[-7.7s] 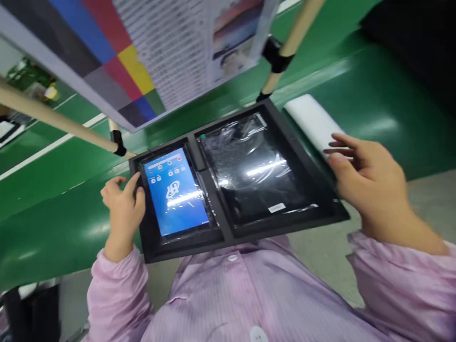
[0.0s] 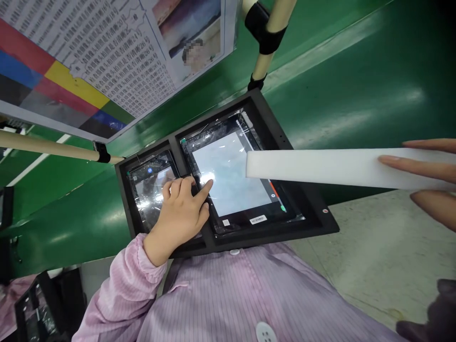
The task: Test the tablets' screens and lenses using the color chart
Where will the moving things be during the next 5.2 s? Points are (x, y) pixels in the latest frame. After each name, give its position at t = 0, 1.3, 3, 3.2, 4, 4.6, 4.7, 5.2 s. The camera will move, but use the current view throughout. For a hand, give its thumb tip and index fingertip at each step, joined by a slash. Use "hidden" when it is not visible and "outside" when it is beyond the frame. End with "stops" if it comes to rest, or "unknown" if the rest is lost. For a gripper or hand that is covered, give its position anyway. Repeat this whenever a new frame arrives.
black tablet with protective film: (152, 193) (152, 193) (161, 210) (169, 200) (175, 187) (175, 191) (173, 188) (172, 185)
left hand: (203, 201)/(210, 182) (162, 175)/(169, 161) (170, 245)/(122, 233) (182, 235)/(118, 237) (189, 222)/(125, 230) (194, 226)/(125, 230) (193, 229)/(125, 230) (185, 231)/(133, 219)

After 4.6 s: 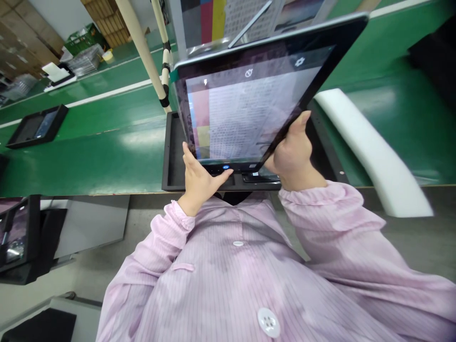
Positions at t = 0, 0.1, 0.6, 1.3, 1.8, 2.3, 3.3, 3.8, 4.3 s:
black tablet with protective film: (248, 112) (246, 111) (235, 120) (236, 120) (236, 118) (234, 118) (219, 131) (208, 143) (201, 150)
left hand: (230, 168)/(182, 142) (230, 169)/(181, 141) (225, 166)/(184, 142) (224, 165)/(183, 143) (223, 165)/(183, 142) (223, 165)/(182, 143) (170, 145)/(163, 130) (172, 138)/(169, 131) (172, 142)/(170, 135)
right hand: (307, 109)/(258, 111) (306, 110)/(258, 110) (298, 104)/(262, 114) (302, 103)/(268, 104) (303, 101)/(260, 111) (302, 102)/(260, 109) (276, 95)/(301, 13) (311, 106)/(331, 77) unknown

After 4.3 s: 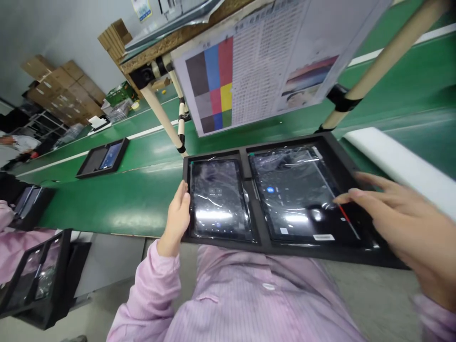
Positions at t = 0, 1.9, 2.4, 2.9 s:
black tablet with protective film: (218, 199) (192, 226) stops
black tablet with barcode sticker: (303, 195) (389, 205) (255, 190) (264, 187)
left hand: (188, 191)/(186, 181) (322, 266)/(271, 210) (241, 224)/(192, 194) (246, 221)/(193, 193)

